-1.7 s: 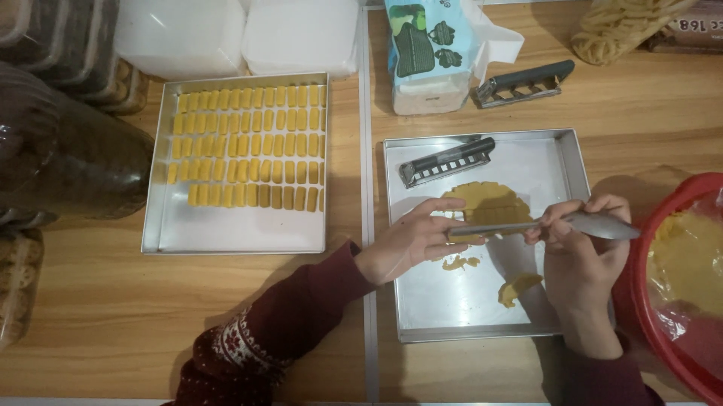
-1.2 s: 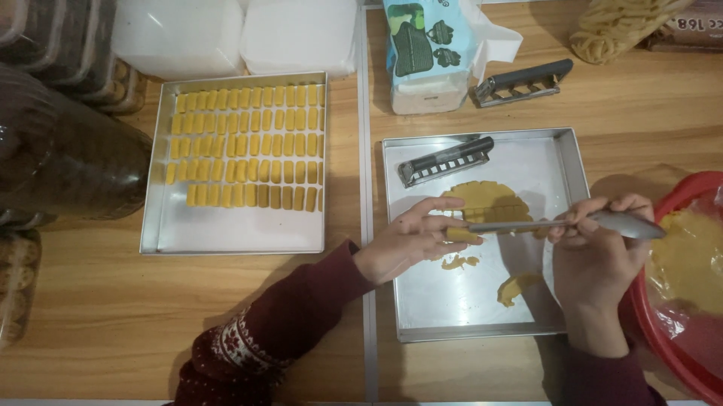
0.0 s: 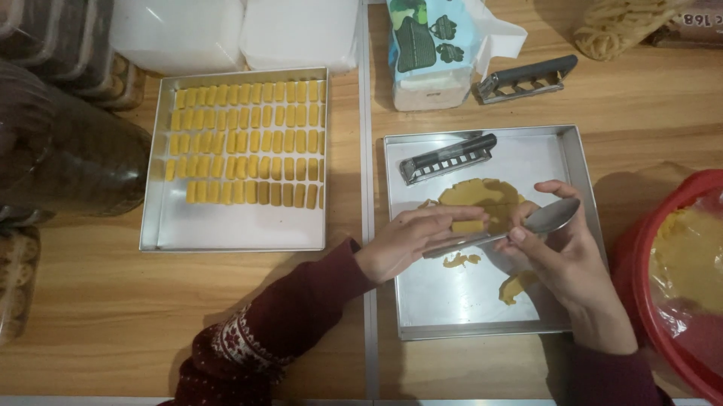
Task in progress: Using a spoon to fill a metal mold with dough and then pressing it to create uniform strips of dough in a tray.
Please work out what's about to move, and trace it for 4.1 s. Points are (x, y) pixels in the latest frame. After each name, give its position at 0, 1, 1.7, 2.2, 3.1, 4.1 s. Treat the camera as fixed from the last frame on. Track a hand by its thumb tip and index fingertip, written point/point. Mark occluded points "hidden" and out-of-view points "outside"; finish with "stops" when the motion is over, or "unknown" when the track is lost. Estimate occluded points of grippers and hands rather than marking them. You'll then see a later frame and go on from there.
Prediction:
metal spoon: (508, 233) (535, 214) (509, 224) (494, 222) (558, 216) (521, 210)
yellow dough strip: (468, 227) (463, 219) (450, 202) (439, 189) (452, 214) (445, 201)
left hand: (450, 218)/(480, 214) (444, 211)/(475, 208) (417, 186)/(446, 176) (399, 183)/(431, 166) (453, 233)/(451, 179) (431, 208)/(443, 187)
right hand: (516, 237)/(537, 191) (546, 213)/(569, 188) (522, 259)/(523, 242) (506, 252)/(502, 238) (578, 240)/(580, 237) (535, 226)/(540, 233)

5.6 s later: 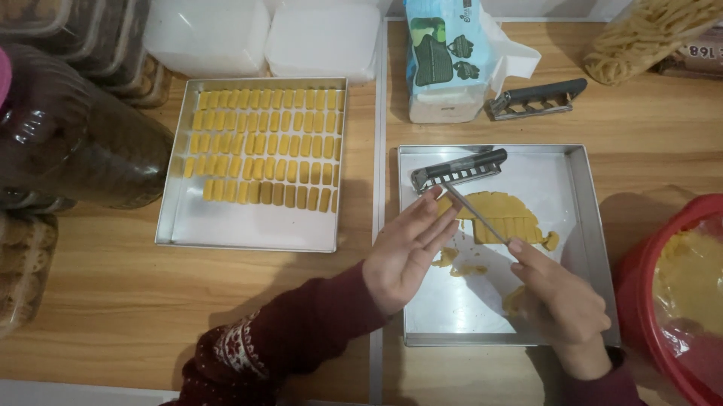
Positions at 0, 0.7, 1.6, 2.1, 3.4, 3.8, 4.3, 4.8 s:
metal spoon: (504, 241) (532, 244) (586, 218) (576, 216) (579, 214) (577, 216) (581, 224) (593, 228)
yellow dough strip: (442, 206) (430, 196) (433, 192) (214, 184) hidden hidden hidden hidden
left hand: (431, 211)/(437, 191) (406, 194)/(423, 174) (382, 216)/(423, 180) (227, 186)/(210, 166) (185, 190)/(188, 177) (183, 192)/(187, 174) (181, 194)/(186, 175) (231, 173)/(228, 157)
right hand: (535, 284)/(514, 259) (542, 294)/(544, 277) (592, 234)/(607, 236) (592, 233)/(584, 215) (593, 229)/(587, 212) (591, 232)/(588, 218) (593, 233)/(597, 232) (609, 239)/(623, 237)

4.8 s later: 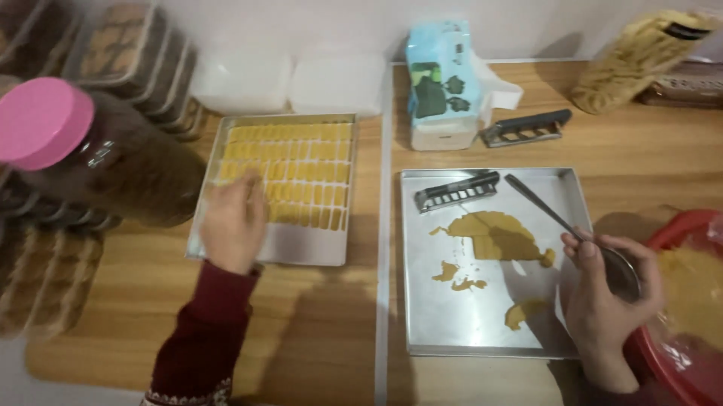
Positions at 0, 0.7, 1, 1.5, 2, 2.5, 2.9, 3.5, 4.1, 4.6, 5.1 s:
metal spoon: (574, 233) (555, 237) (550, 243) (560, 244) (521, 200) (516, 205) (534, 190) (512, 200) (507, 203) (501, 204) (492, 198)
left hand: (255, 189)/(253, 176) (472, 232)/(468, 217) (464, 228)/(467, 231) (456, 223)/(464, 223) (452, 226)/(460, 217) (466, 236)/(464, 231) (450, 237)/(466, 218) (435, 242)/(464, 217) (437, 239)/(464, 218) (441, 236)/(464, 218) (443, 237)/(464, 217)
right hand: (588, 243)/(601, 241) (572, 239)/(585, 238) (563, 239)/(582, 232) (568, 243)/(565, 239) (519, 200)/(513, 195) (509, 211)/(505, 202) (499, 203)/(506, 203) (492, 211)/(491, 210) (489, 213)/(491, 209) (483, 215)/(485, 212) (479, 211)/(483, 211)

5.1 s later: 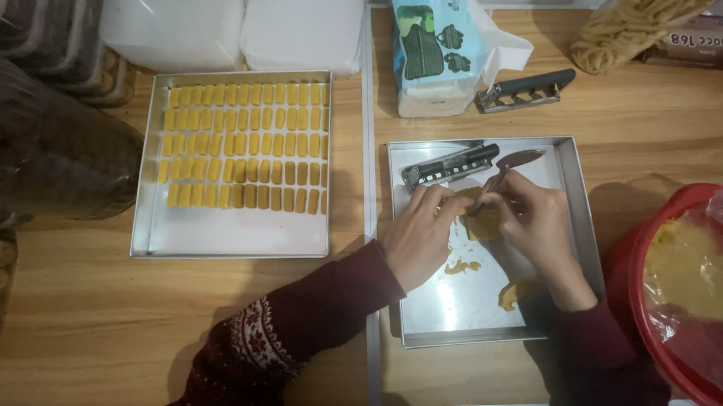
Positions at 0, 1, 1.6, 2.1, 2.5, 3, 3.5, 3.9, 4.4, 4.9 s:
metal spoon: (497, 180) (503, 169) (486, 177) (554, 168) (543, 183) (537, 192) (557, 184) (549, 190) (535, 198) (540, 195)
yellow dough strip: (471, 228) (474, 230) (475, 233) (479, 209) (463, 216) (456, 221) (475, 209) (468, 214) (459, 223) (464, 223)
left hand: (441, 223)/(466, 202) (439, 226)/(467, 204) (442, 224)/(466, 206) (491, 246)/(470, 195) (478, 228)/(471, 198) (474, 224)/(468, 210) (478, 228)/(469, 195) (479, 232)/(474, 197) (481, 237)/(473, 208) (478, 234)/(468, 219)
right hand: (482, 194)/(487, 195) (484, 188)/(486, 185) (474, 198)/(478, 197) (519, 181)/(525, 182) (504, 194)/(501, 198) (510, 192)/(509, 204) (541, 181)/(527, 191) (525, 188)/(513, 194) (509, 204)/(501, 200) (518, 198)/(507, 201)

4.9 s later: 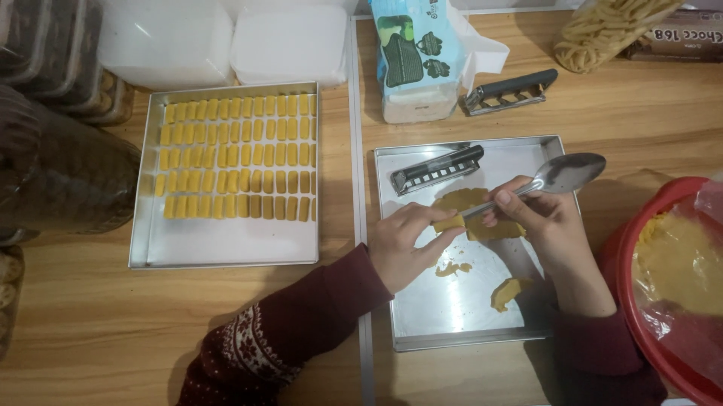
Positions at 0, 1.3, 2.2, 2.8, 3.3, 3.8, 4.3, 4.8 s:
left hand: (461, 234)/(450, 219) (461, 237)/(445, 228) (462, 237)/(454, 217) (464, 241)/(455, 206) (461, 235)/(457, 214) (435, 190)/(473, 208) (442, 198)/(476, 209) (441, 199)/(475, 207)
right hand: (499, 197)/(490, 200) (504, 195)/(495, 201) (487, 212)/(481, 204) (513, 192)/(499, 199) (492, 204)/(482, 205) (504, 201)/(499, 202) (498, 207)/(497, 209) (503, 204)/(502, 206)

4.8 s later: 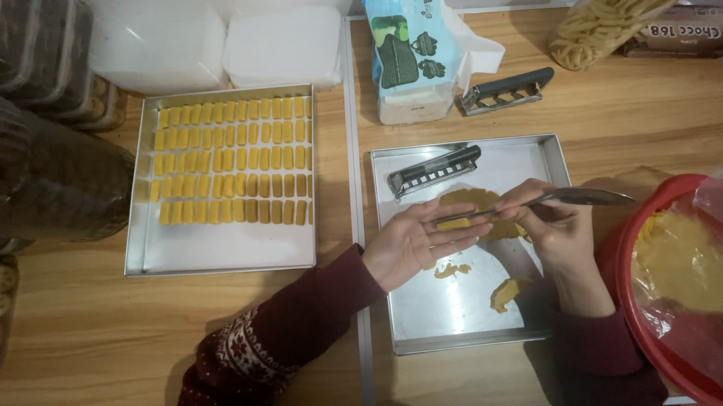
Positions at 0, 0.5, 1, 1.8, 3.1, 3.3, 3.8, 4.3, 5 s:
metal spoon: (531, 202) (537, 203) (541, 208) (564, 183) (516, 209) (521, 208) (522, 208) (558, 205) (509, 210)
yellow dough strip: (453, 224) (453, 219) (455, 204) (448, 210) (447, 201) (449, 203) (450, 205) (446, 211) (445, 201)
left hand: (438, 202)/(473, 209) (437, 199)/(471, 205) (447, 211)/(469, 191) (437, 202)/(465, 193) (433, 200)/(460, 184) (434, 202)/(460, 185) (436, 205)/(462, 187) (430, 199)/(445, 205) (439, 210)/(459, 191)
right hand: (501, 206)/(501, 207) (509, 204)/(505, 207) (507, 204)/(505, 215) (546, 175)/(546, 177) (515, 200)/(540, 189) (520, 199)/(543, 187) (518, 199)/(545, 184) (572, 196)/(575, 194) (518, 216)/(521, 214)

